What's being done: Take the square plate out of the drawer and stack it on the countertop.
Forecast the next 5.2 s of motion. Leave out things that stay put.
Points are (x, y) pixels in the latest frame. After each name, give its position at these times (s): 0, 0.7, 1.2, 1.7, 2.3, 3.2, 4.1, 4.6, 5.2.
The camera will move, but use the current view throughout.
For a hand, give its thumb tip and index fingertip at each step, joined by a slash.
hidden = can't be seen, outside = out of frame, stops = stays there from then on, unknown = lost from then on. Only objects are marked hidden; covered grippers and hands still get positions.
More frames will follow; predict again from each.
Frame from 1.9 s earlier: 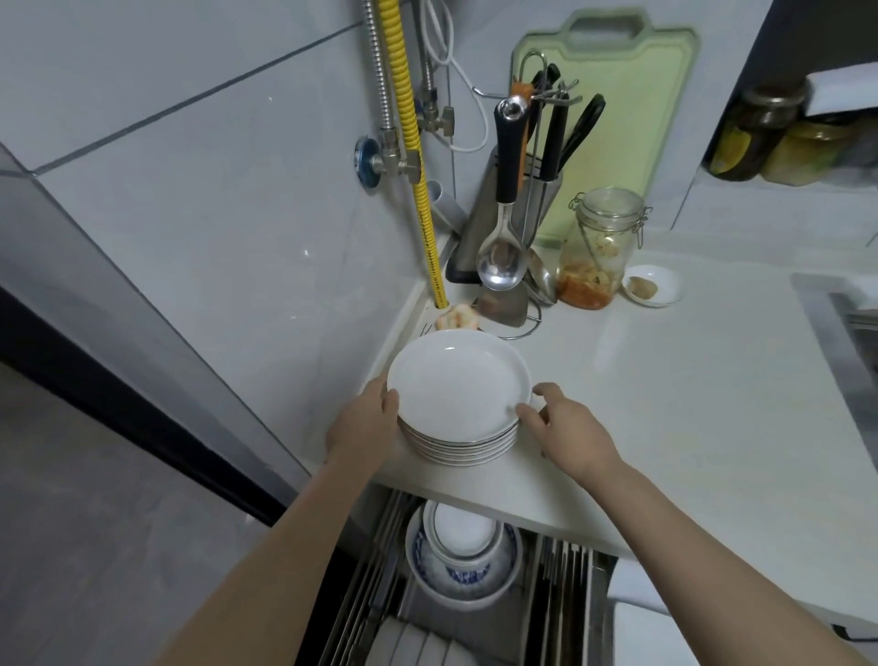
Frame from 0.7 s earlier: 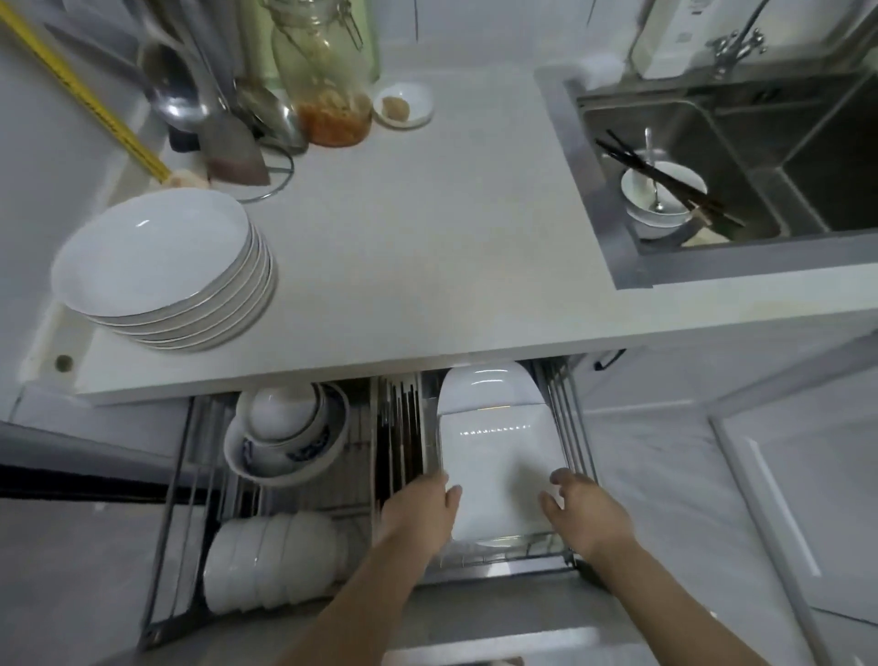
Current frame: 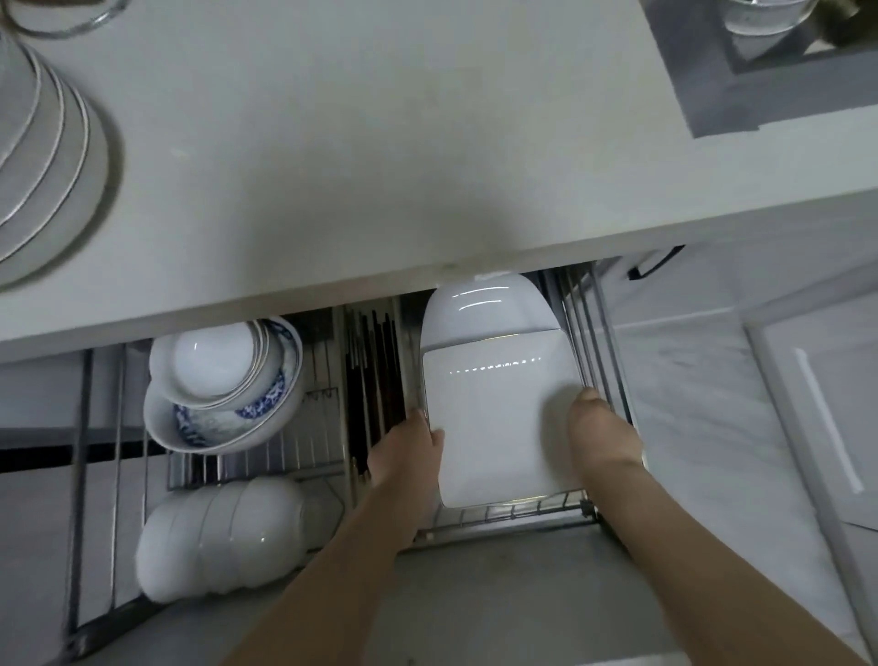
white square plate: (503, 416) (468, 428) (402, 425) (322, 213) (300, 154) (279, 126) stops
white square plate: hidden hidden (503, 441) (503, 441) (503, 441) (503, 441) (505, 420) (501, 420) (443, 459)
left hand: (433, 419)/(415, 418) (363, 438)/(361, 451) (195, 470)/(204, 497) (109, 242)/(130, 226) (117, 189)/(151, 190) (284, 388)/(301, 391) (435, 448)/(419, 426) (420, 448)/(414, 445) (318, 518)/(334, 511)
right hand: (590, 415)/(594, 402) (585, 414)/(587, 402) (571, 408)/(587, 409) (484, 178)/(497, 192) (433, 112)/(452, 135) (496, 368)/(501, 391) (598, 454)/(594, 438) (604, 444)/(595, 424) (570, 467)/(586, 474)

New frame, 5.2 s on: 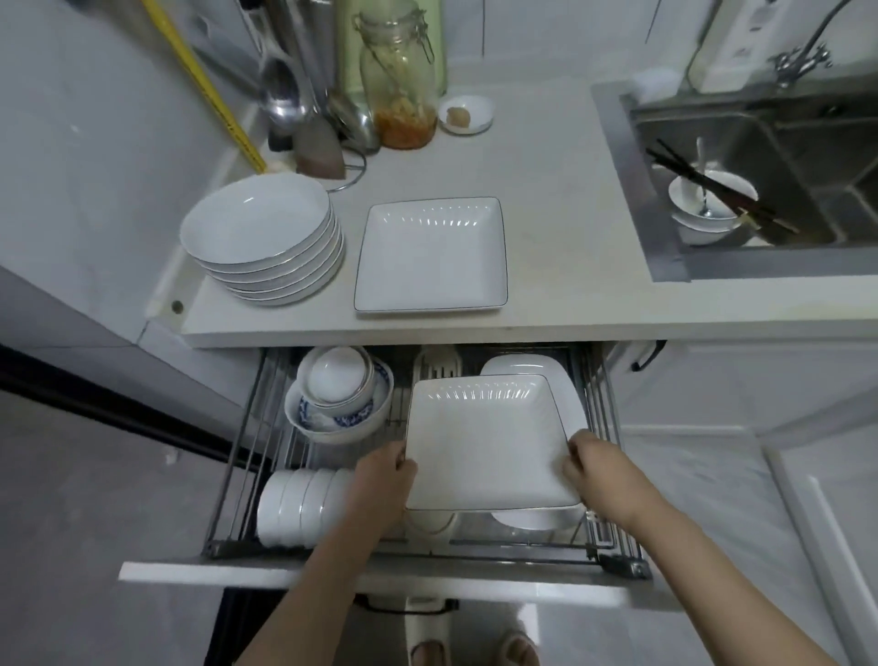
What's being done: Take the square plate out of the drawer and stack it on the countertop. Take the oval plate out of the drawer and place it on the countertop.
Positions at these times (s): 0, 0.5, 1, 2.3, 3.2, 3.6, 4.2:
white square plate: (488, 442) (456, 401) (430, 281) (433, 251) stops
white oval plates: (535, 368) (535, 368) (535, 368) (535, 368) (535, 368) (529, 432) (526, 435)
left hand: (408, 462)/(416, 464) (340, 430)/(343, 442) (329, 296)/(315, 313) (362, 292)/(352, 294) (481, 460)/(477, 467) (483, 450)/(476, 452) (474, 444)/(466, 440)
right hand: (567, 454)/(577, 459) (567, 402)/(583, 417) (528, 284)/(539, 296) (508, 287)/(509, 292) (572, 456)/(575, 440) (576, 475)/(593, 460) (590, 462)/(599, 457)

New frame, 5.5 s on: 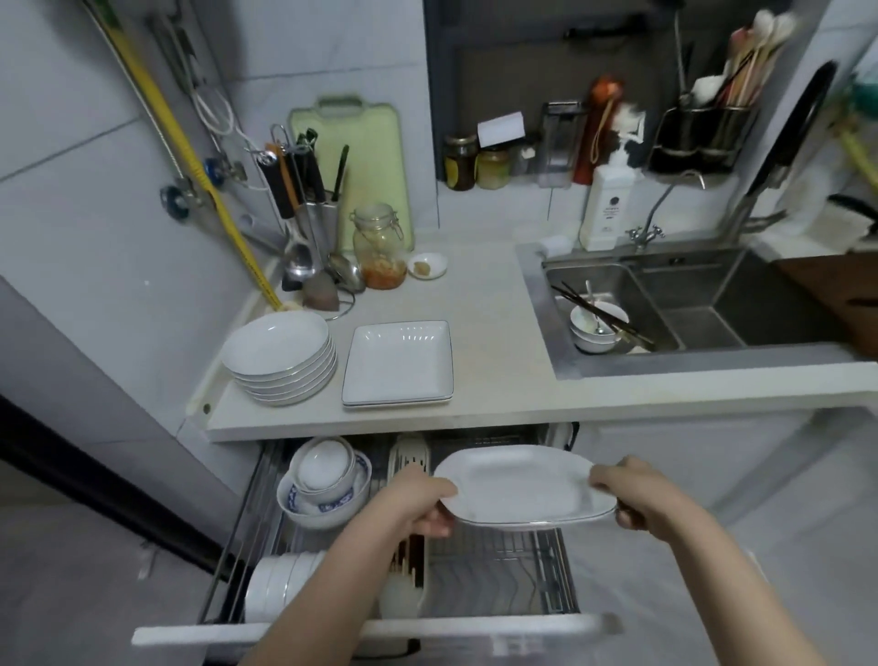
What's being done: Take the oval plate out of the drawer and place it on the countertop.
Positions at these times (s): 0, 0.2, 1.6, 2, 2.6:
white oval plates: (524, 485) (542, 455) (520, 348) stops
left hand: (452, 493)/(440, 494) (465, 463)/(457, 469) (468, 355)/(471, 343) (469, 364)/(470, 364) (475, 371)/(457, 355)
right hand: (599, 482)/(611, 484) (621, 452)/(636, 454) (573, 360)/(572, 360) (572, 359)/(576, 365) (570, 355)/(570, 361)

